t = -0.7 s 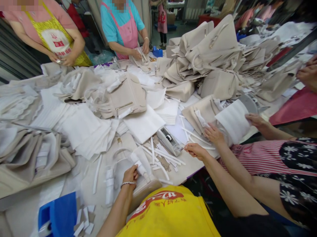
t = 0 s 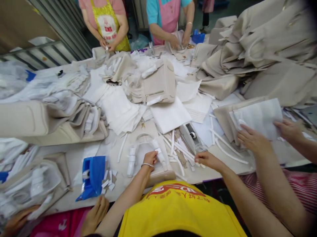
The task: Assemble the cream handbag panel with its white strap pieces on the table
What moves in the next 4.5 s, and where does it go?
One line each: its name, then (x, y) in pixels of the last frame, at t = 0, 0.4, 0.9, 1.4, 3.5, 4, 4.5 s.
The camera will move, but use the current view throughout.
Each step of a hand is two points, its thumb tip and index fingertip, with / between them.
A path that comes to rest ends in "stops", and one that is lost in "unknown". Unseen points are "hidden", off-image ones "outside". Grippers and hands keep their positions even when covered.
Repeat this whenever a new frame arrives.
cream handbag with wrapped handles: (148, 158) (146, 161) (146, 160) (146, 160) (133, 131) (144, 166) (143, 166)
right hand: (197, 161)/(197, 162) (158, 151)/(160, 152) (161, 151)/(163, 152) (161, 151)/(163, 151) unknown

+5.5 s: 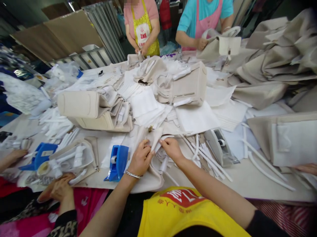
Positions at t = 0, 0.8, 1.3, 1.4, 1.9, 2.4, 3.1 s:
cream handbag with wrapped handles: (148, 161) (154, 156) (175, 156) (175, 156) (170, 161) (173, 158) (171, 154)
left hand: (153, 152)/(152, 156) (166, 147)/(166, 150) (159, 151)/(156, 146) (158, 156)/(158, 150) (156, 156)/(150, 152) (168, 155)/(169, 147) (169, 152)/(169, 145)
right hand: (160, 140)/(165, 148) (170, 137)/(174, 134) (194, 150)/(191, 149) (193, 148)/(190, 148) (186, 148)/(189, 147) (186, 152)/(186, 142) (239, 148)/(238, 141)

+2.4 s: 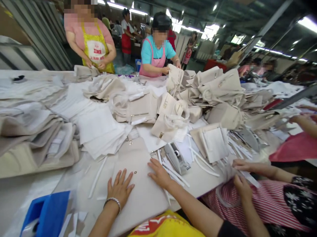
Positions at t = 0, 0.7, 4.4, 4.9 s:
cream handbag with wrapped handles: (136, 188) (140, 180) (140, 177) (138, 177)
white foam sheet: (184, 149) (184, 149) (189, 146) (190, 145)
right hand: (149, 175)/(148, 164) (188, 156)/(187, 151) (194, 157)/(193, 159) (195, 154)/(197, 155)

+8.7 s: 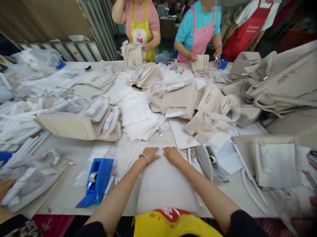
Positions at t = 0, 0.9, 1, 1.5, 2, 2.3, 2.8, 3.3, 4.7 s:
white foam sheet: (162, 171) (157, 174) (159, 163) (162, 171) (165, 169) (165, 171) stops
short strip of tape: hidden hidden hidden hidden hidden hidden (190, 154) (194, 150) (157, 149)
left hand: (159, 157)/(159, 149) (160, 162)/(159, 154) (159, 160)/(158, 153) (158, 157)/(157, 151) (159, 158)/(155, 155) (159, 158)/(155, 153) stops
right hand: (164, 154)/(163, 149) (163, 155)/(163, 153) (163, 154)/(162, 151) (163, 154)/(163, 151) (163, 156)/(165, 153) (162, 156)/(166, 152) (192, 160)/(195, 160) (197, 157)/(195, 156) (162, 149)/(158, 150)

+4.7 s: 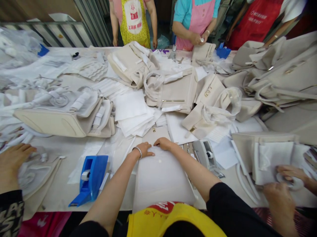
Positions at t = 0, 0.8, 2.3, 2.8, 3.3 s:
cream handbag with wrapped handles: (161, 176) (161, 176) (160, 173) (162, 183) (164, 184)
white foam sheet: (159, 169) (160, 171) (160, 168) (160, 175) (167, 186)
left hand: (155, 155)/(151, 149) (155, 157)/(152, 147) (156, 157)/(153, 149) (156, 156)/(154, 147) (162, 185)/(163, 170)
right hand: (158, 146)/(154, 146) (160, 152)/(162, 149) (158, 135)/(160, 134) (163, 154)/(161, 152) (163, 157)/(161, 156)

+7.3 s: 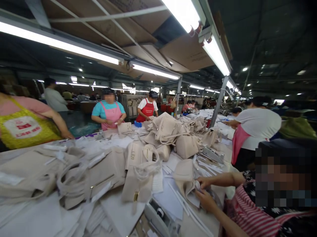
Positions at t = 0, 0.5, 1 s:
right hand: (195, 201)/(188, 201) (202, 207)/(193, 202) outside

